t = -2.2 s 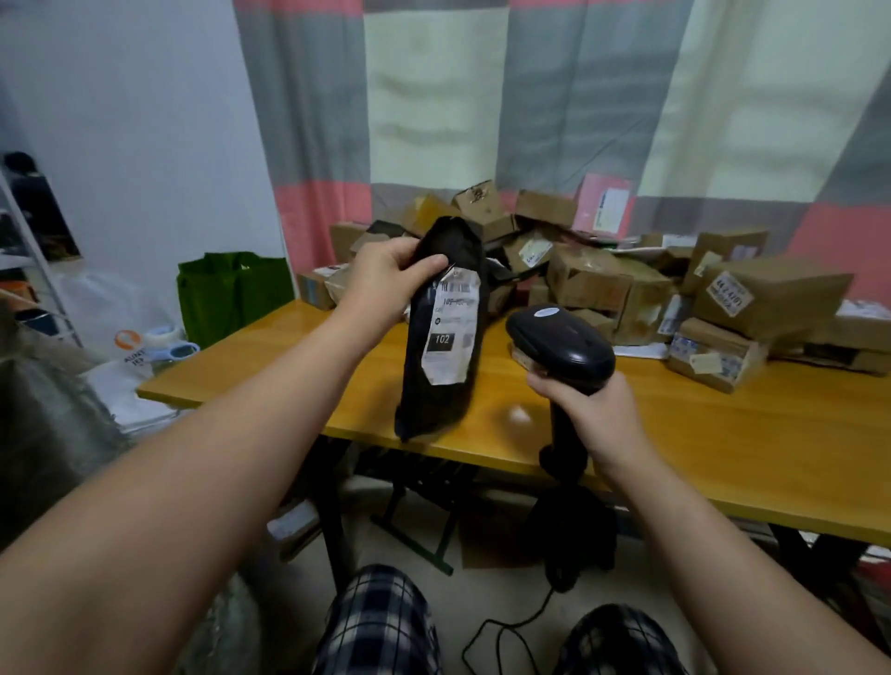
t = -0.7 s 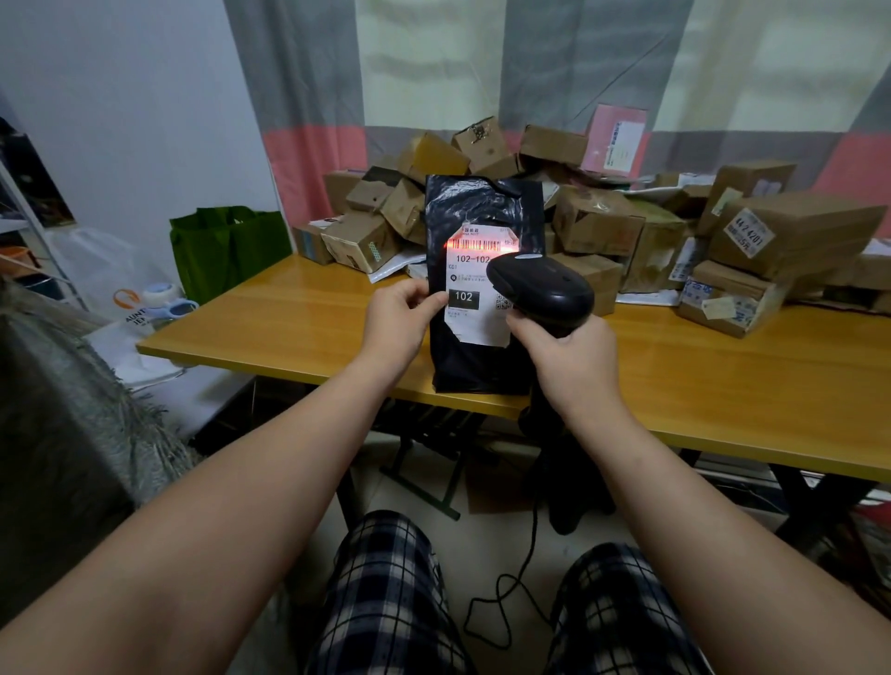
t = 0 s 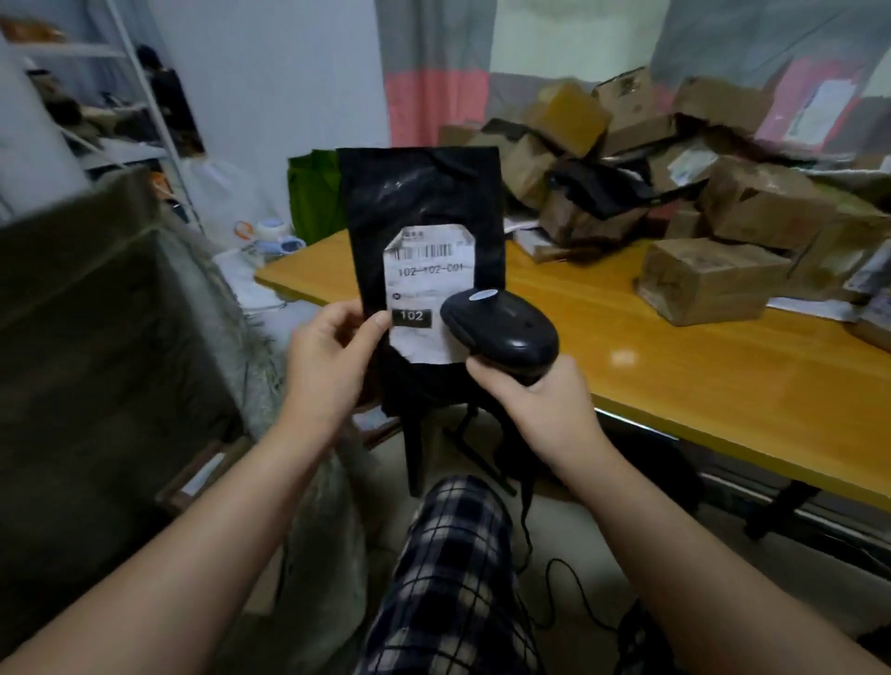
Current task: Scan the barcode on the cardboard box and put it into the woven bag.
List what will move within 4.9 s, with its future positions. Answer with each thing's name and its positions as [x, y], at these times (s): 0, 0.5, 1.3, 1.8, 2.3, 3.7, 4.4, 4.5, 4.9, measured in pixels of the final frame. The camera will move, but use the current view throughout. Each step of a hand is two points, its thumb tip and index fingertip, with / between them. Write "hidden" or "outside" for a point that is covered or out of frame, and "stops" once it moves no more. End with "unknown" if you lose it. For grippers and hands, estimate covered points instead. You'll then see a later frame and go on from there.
black handheld barcode scanner: [503, 341] [268, 436] [306, 424] [590, 338] [867, 291] [785, 326] [779, 335] [779, 335] [553, 336]
black plastic mailer labelled 102: [425, 278] [154, 460] [226, 439] [230, 477] stops
small cardboard box with blue-and-white label: [710, 280] [710, 280] [710, 280] [710, 280] [708, 291] [632, 298] [624, 285] [624, 286] [451, 310]
left hand: [383, 315]/[387, 312] [108, 494]/[113, 494] [227, 448]/[226, 437] [503, 342]/[501, 321] [733, 290]/[715, 236] [652, 315]/[601, 279] [643, 308]/[596, 284] [645, 308]/[597, 283] [476, 358]/[421, 331]
right hand: [466, 363]/[476, 343] [250, 467]/[261, 458] [285, 446]/[296, 440] [554, 346]/[569, 348] [809, 290]/[828, 301] [732, 332]/[752, 338] [723, 339]/[737, 351] [721, 339]/[732, 350] [518, 356]/[528, 352]

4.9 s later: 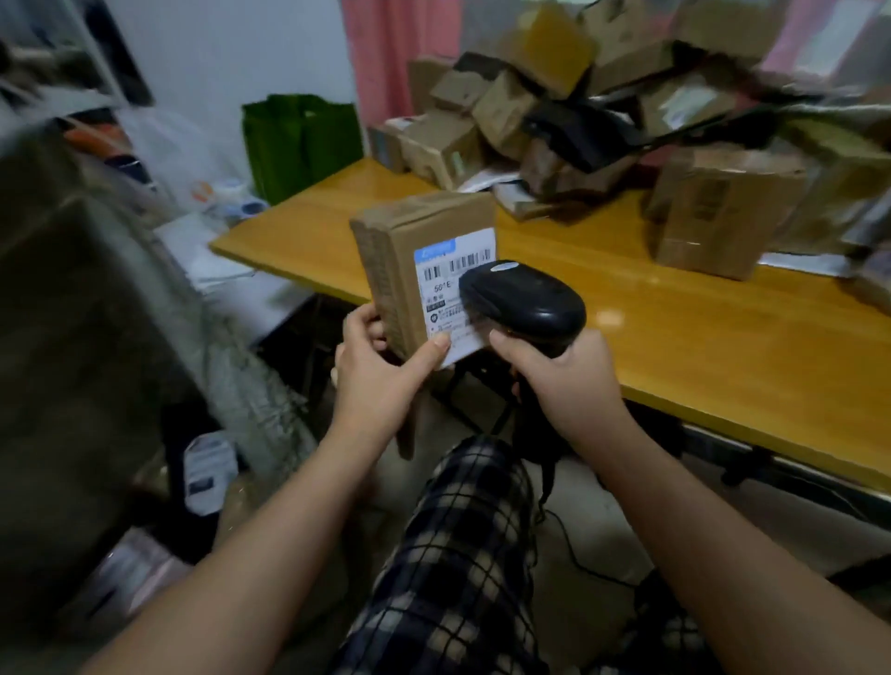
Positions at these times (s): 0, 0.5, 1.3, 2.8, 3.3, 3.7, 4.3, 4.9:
black handheld barcode scanner: [526, 313] [276, 416] [337, 359] [873, 252] outside [835, 252] [846, 239] [801, 234]
small cardboard box with blue-and-white label: [426, 277] [81, 469] [248, 453] hidden hidden hidden hidden hidden
cardboard box labelled J6-504: [727, 212] [727, 212] [727, 212] [727, 212] [739, 214] [690, 274] [716, 242] [677, 229]
left hand: [444, 338]/[387, 307] [151, 485]/[72, 519] [275, 459]/[267, 480] [699, 239]/[697, 196] [754, 218]/[751, 132] [678, 275]/[658, 228] [695, 245]/[652, 195] [654, 226]/[623, 182]
right hand: [488, 336]/[498, 332] [252, 459]/[279, 403] [337, 404]/[339, 349] [805, 269]/[808, 281] [842, 252]/[841, 257] [779, 253]/[789, 252] [802, 245]/[763, 243] [747, 235]/[767, 225]

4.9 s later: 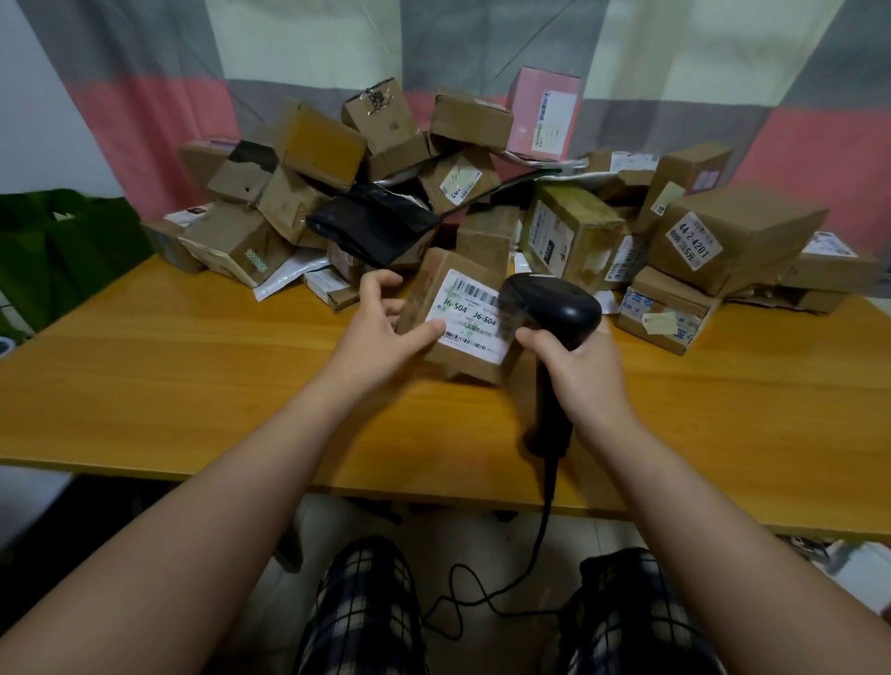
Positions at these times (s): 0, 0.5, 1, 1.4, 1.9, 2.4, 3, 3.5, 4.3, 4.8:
black handheld barcode scanner: [554, 320] [521, 345] [519, 342] [528, 351] [421, 397] outside outside [199, 425] [486, 266] [542, 307]
cardboard box labelled J6-504: [466, 316] [438, 317] [437, 316] [434, 315] [330, 376] outside outside hidden hidden hidden
black plastic mailer labelled 122: [373, 223] [373, 223] [373, 223] [373, 223] [373, 223] [373, 223] [373, 223] [373, 223] [395, 217] [423, 310]
left hand: [442, 323]/[405, 282] [414, 344]/[377, 282] [412, 342]/[371, 280] [415, 341]/[373, 281] [316, 411]/[240, 334] outside outside [102, 483]/[68, 433] [370, 233]/[389, 195] [381, 276]/[371, 253]
right hand: [515, 328]/[529, 312] [489, 364]/[501, 395] [487, 360]/[497, 388] [496, 372]/[507, 405] [387, 433]/[406, 457] outside outside [159, 456]/[183, 463] [452, 266]/[455, 287] [501, 306]/[506, 292]

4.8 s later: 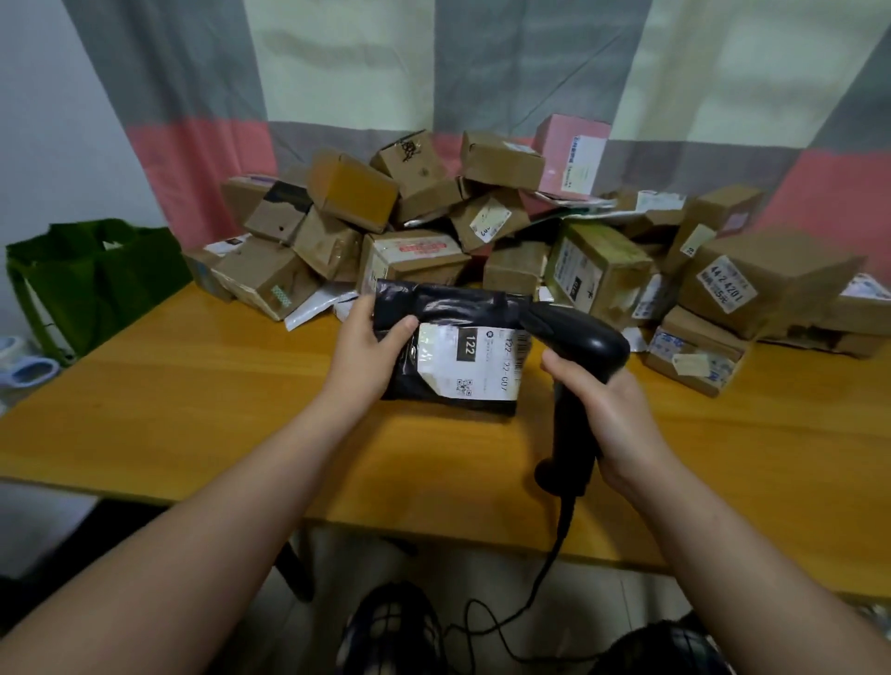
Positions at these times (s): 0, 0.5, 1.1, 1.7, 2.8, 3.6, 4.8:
black handheld barcode scanner: [578, 355] [536, 322] [555, 310] [526, 312] [361, 418] outside [419, 412]
black plastic mailer labelled 122: [452, 347] [458, 370] [452, 333] [434, 333] [252, 399] outside hidden
left hand: [414, 315]/[405, 293] [458, 331]/[443, 317] [456, 277]/[438, 241] [414, 293]/[404, 257] [185, 382]/[192, 361] outside [314, 420]/[310, 402]
right hand: [536, 353]/[542, 339] [497, 344]/[497, 316] [518, 317]/[519, 305] [482, 324]/[495, 325] [325, 454]/[346, 480] outside [384, 430]/[402, 435]

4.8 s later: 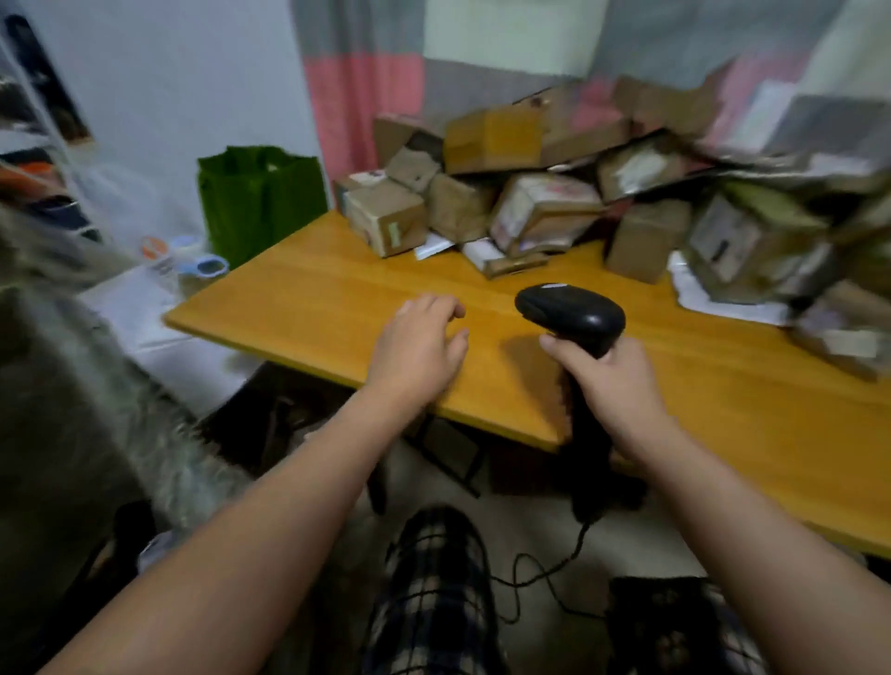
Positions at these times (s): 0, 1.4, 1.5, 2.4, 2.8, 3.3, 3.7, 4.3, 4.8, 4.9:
black handheld barcode scanner: [575, 326] [674, 246] [713, 264] [675, 303] [655, 301] [674, 302] [657, 313] [660, 315] [625, 326] [559, 350]
yellow-taped cardboard box: [494, 139] [591, 210] [612, 236] [553, 277] [548, 331] [561, 287] [539, 289] [541, 288] [516, 302] [475, 321]
left hand: [465, 325]/[460, 310] [561, 263]/[561, 172] [578, 296]/[582, 200] [517, 286]/[493, 257] [546, 331]/[527, 247] [552, 308]/[531, 229] [526, 312]/[492, 241] [534, 310]/[499, 235] [511, 332]/[469, 249] [470, 362]/[419, 278]
right hand: [539, 337]/[553, 345] [649, 226]/[626, 244] [687, 244]/[661, 265] [639, 322]/[650, 314] [621, 319]/[647, 330] [635, 316]/[654, 331] [614, 329]/[634, 349] [615, 331]/[631, 344] [582, 347]/[590, 347] [518, 378]/[527, 385]

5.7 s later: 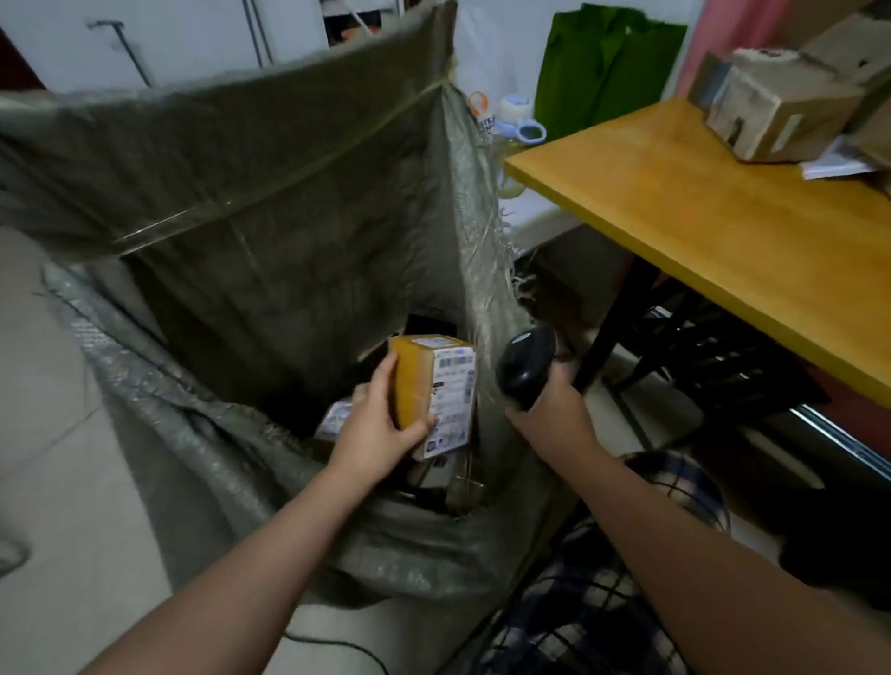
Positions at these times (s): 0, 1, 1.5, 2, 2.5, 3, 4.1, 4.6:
black handheld barcode scanner: [528, 366] [819, 349] outside outside outside outside outside hidden
left hand: [433, 415]/[389, 347] [666, 352]/[661, 291] outside outside outside outside outside outside
right hand: [503, 407]/[534, 365] [756, 375]/[795, 352] outside outside outside outside outside outside

